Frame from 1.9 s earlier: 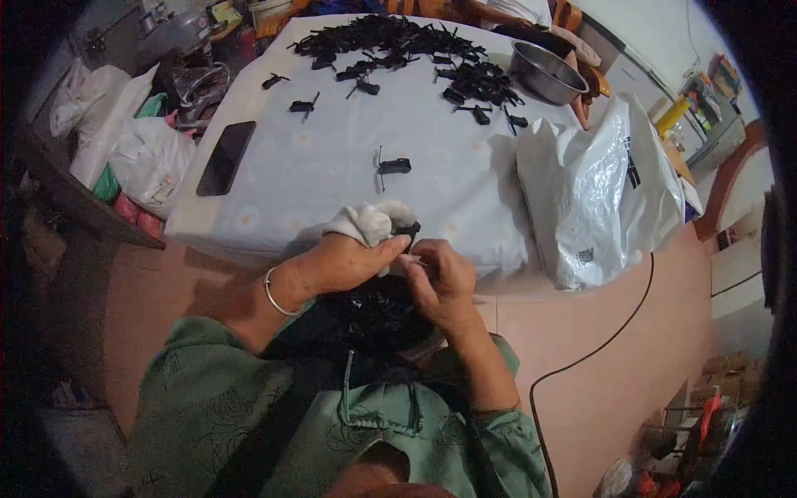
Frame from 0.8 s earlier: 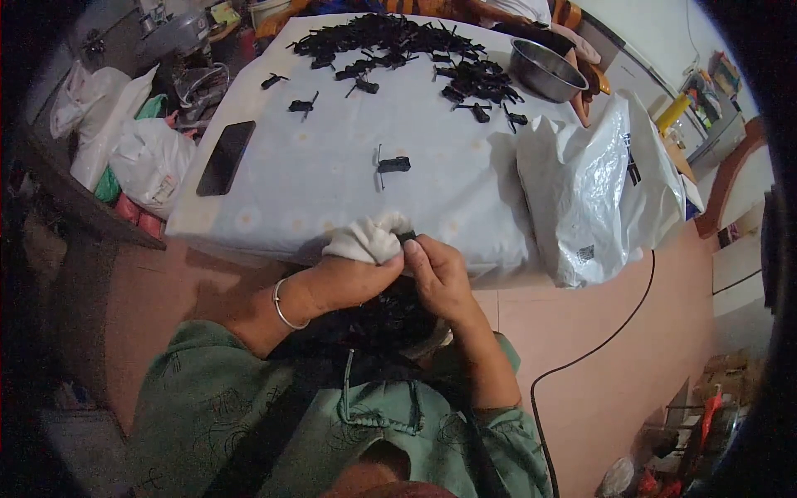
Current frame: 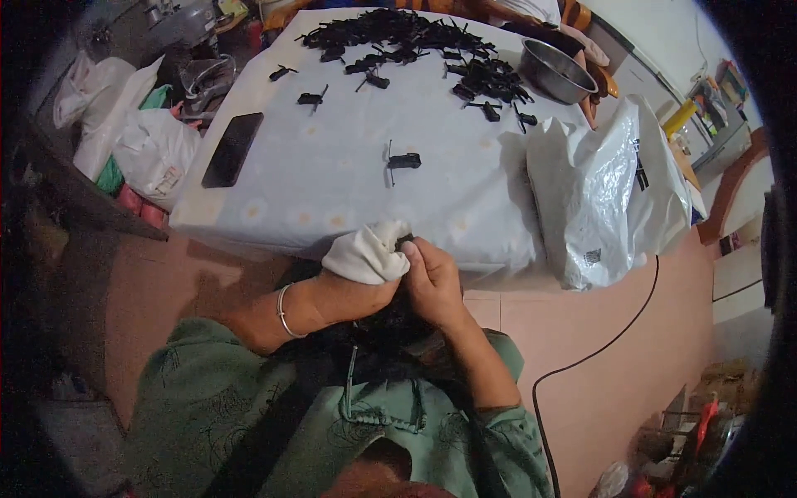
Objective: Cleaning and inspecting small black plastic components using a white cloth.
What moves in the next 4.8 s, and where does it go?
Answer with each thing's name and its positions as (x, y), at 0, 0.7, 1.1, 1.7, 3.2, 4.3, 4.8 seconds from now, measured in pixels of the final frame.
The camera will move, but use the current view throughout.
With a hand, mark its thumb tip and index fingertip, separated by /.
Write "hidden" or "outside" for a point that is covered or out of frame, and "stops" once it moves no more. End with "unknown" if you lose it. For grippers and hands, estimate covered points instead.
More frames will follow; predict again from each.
white cloth: (366, 253) (372, 228) (380, 239) (379, 240) (384, 228) (369, 217) (390, 231)
small black plastic part: (403, 161) (403, 161) (403, 161) (403, 161) (421, 233) (403, 219) (422, 232)
left hand: (404, 258)/(399, 255) (394, 238)/(403, 225) (407, 260)/(417, 249) (409, 256)/(409, 249) (420, 250)/(425, 235) (405, 232)/(406, 206) (415, 249)/(426, 228)
right hand: (402, 247)/(400, 263) (420, 254)/(423, 251) (422, 240)/(429, 246) (410, 248)/(412, 260) (433, 230)/(434, 240) (419, 245)/(418, 244) (423, 241)/(425, 252)

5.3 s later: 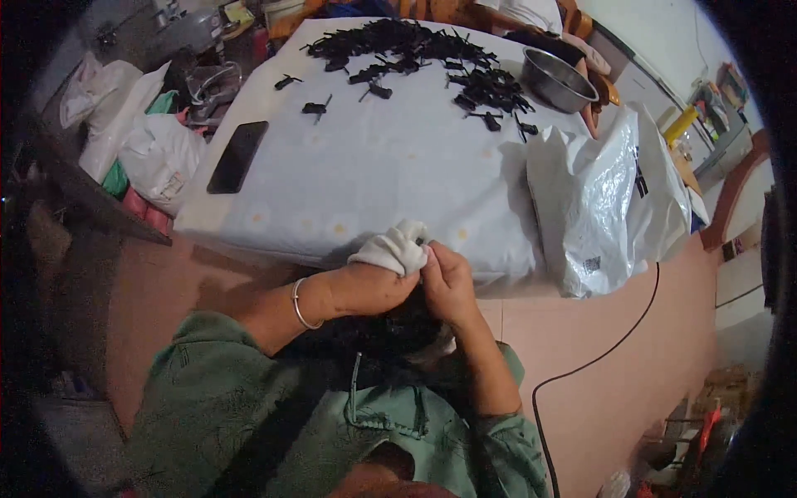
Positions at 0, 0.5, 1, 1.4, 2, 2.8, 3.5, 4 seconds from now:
white cloth: (394, 248) (269, 92) (378, 82) (514, 67) (462, 132) (537, 141) (393, 139) (378, 223)
bunch of black plastic parts: (489, 91) (489, 91) (489, 91) (511, 103) (414, 156) (380, 154) stops
left hand: (420, 270)/(424, 253) (300, 100)/(287, 102) (402, 93)/(401, 78) (533, 97)/(524, 82) (457, 167)/(456, 158) (523, 166)/(529, 167) (418, 152)/(435, 135) (410, 242)/(419, 210)
right hand: (422, 251)/(424, 263) (452, 241)/(454, 251) (437, 241)/(441, 246) (429, 260)/(435, 260) (443, 264)/(449, 261) (436, 260)/(443, 259) (447, 217)/(447, 227) (426, 229)/(432, 223)

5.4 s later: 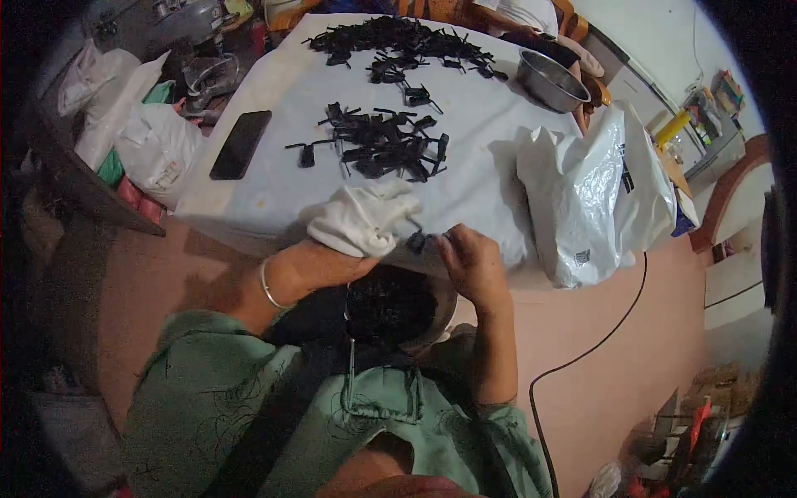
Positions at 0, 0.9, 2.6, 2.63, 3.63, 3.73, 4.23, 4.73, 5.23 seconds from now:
white cloth: (365, 218) (376, 243) (370, 243) (369, 246) (365, 265) (353, 256) (371, 255) (352, 247) (341, 256)
small black plastic part: (417, 242) (407, 245) (398, 241) (399, 244) hidden hidden hidden hidden hidden
small black plastic part: hidden (381, 191) (381, 191) (381, 191) (387, 190) (390, 198) (425, 217) (355, 267) (339, 278)
left hand: (396, 223)/(410, 211) (402, 250)/(410, 233) (394, 256)/(408, 232) (396, 259)/(411, 233) (387, 283)/(393, 267) (374, 268)/(383, 261) (379, 246)/(394, 250) (376, 254)/(383, 254) (371, 278)/(382, 261)
right hand: (442, 239)/(452, 241) (414, 244)/(424, 244) (409, 262)/(413, 268) (407, 257)/(411, 263) (405, 204)/(420, 194) (410, 214)/(426, 205) (441, 229)/(446, 232) (402, 273)/(393, 248) (381, 258)/(396, 262)

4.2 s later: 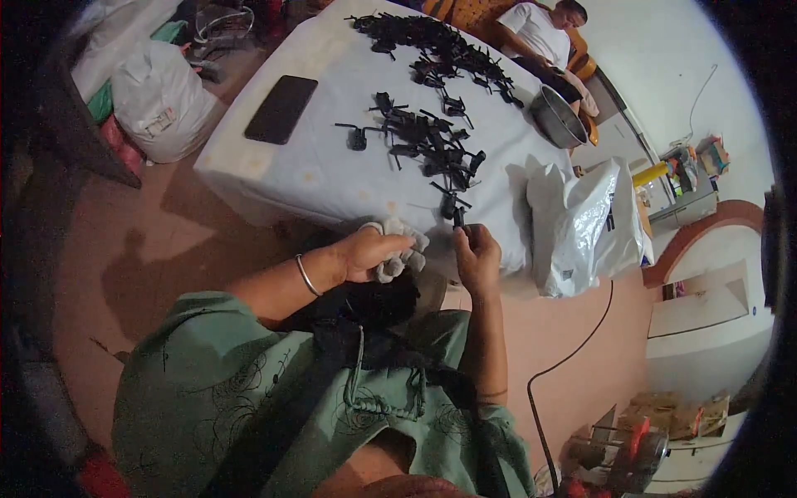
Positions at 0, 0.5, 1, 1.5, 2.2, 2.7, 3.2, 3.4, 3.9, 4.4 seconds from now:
white cloth: (400, 245) (392, 236) (390, 244) (377, 238) (374, 232) (378, 242) (382, 236) (384, 240) (387, 246) (377, 230)
small black plastic part: (458, 220) (417, 257) (416, 267) (411, 253) (408, 247) (415, 248) (412, 242) (413, 249) (414, 246) hidden
left hand: (410, 238)/(421, 243) (415, 246)/(421, 247) (418, 268)/(427, 254) (410, 264)/(417, 242) (399, 264)/(409, 246) (407, 257)/(416, 237) (403, 250)/(411, 237) (404, 258)/(411, 246) (408, 263)/(415, 252) (407, 244)/(414, 236)
right hand: (458, 230)/(460, 234) (433, 265)/(430, 243) (426, 251)/(438, 256) (431, 261)/(427, 262) (417, 253)/(417, 262) (413, 250)/(406, 260) (413, 263)/(413, 261) (413, 258)/(411, 263) (410, 251)/(399, 259) (440, 225)/(454, 228)

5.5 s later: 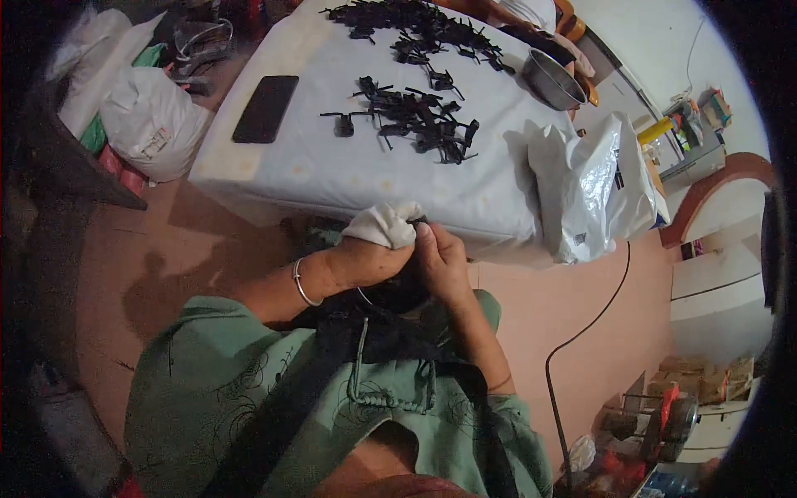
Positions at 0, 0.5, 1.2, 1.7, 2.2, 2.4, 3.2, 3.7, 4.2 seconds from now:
white cloth: (384, 224) (376, 203) (393, 225) (392, 226) (390, 219) (394, 229) (396, 190) (392, 198) (394, 210)
small black plastic part: (418, 223) (402, 204) (422, 229) (417, 220) (415, 209) hidden hidden hidden hidden
small black plastic part: hidden hidden hidden hidden (450, 150) (450, 150) (433, 198) (429, 198) (431, 207)
left hand: (413, 235)/(419, 218) (407, 216)/(408, 204) (415, 239)/(431, 224) (416, 242)/(422, 228) (414, 228)/(417, 211) (420, 242)/(430, 225) (427, 215)/(431, 201) (427, 212)/(425, 203) (422, 220)/(432, 205)
right hand: (418, 227)/(410, 240) (416, 239)/(418, 234) (425, 237)/(428, 248) (416, 230)/(409, 241) (417, 218)/(412, 234) (464, 186)/(471, 183) (433, 216)/(442, 212) (429, 209)/(427, 224) (432, 212)/(416, 224)

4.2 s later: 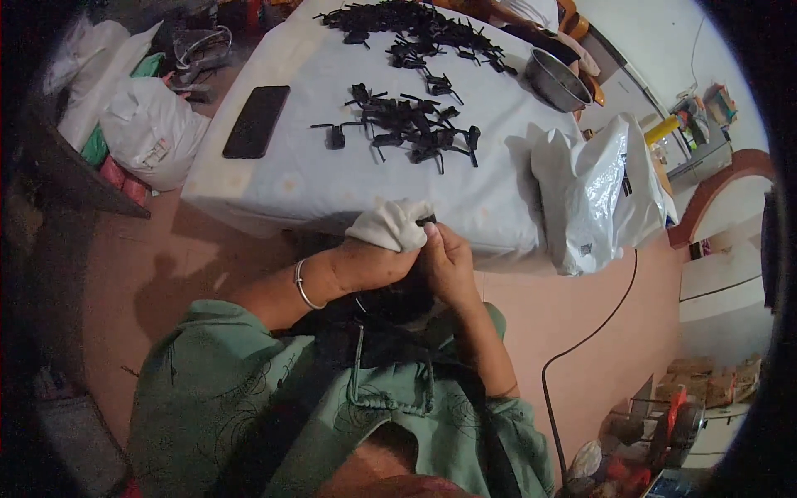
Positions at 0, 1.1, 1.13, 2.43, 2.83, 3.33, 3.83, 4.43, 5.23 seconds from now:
white cloth: (389, 225) (395, 222) (396, 222) (384, 192) (388, 165) (383, 193) (369, 229) (304, 225) (349, 312)
small black plastic part: hidden hidden hidden hidden (426, 156) (417, 201) (413, 230) (341, 219) (391, 315)
left hand: (417, 235)/(428, 219) (416, 235)/(431, 210) (416, 238)/(431, 217) (423, 196)/(426, 183) (417, 171)/(421, 158) (418, 212)/(420, 187) (399, 241)/(403, 228) (349, 243)/(348, 240) (372, 340)/(390, 315)
right hand: (428, 226)/(412, 238) (426, 231)/(430, 225) (428, 229)/(433, 226) (441, 176)/(446, 171) (433, 200)/(433, 191) (424, 197)/(429, 210) (411, 230)/(409, 240) (381, 252)/(378, 249) (383, 320)/(395, 319)

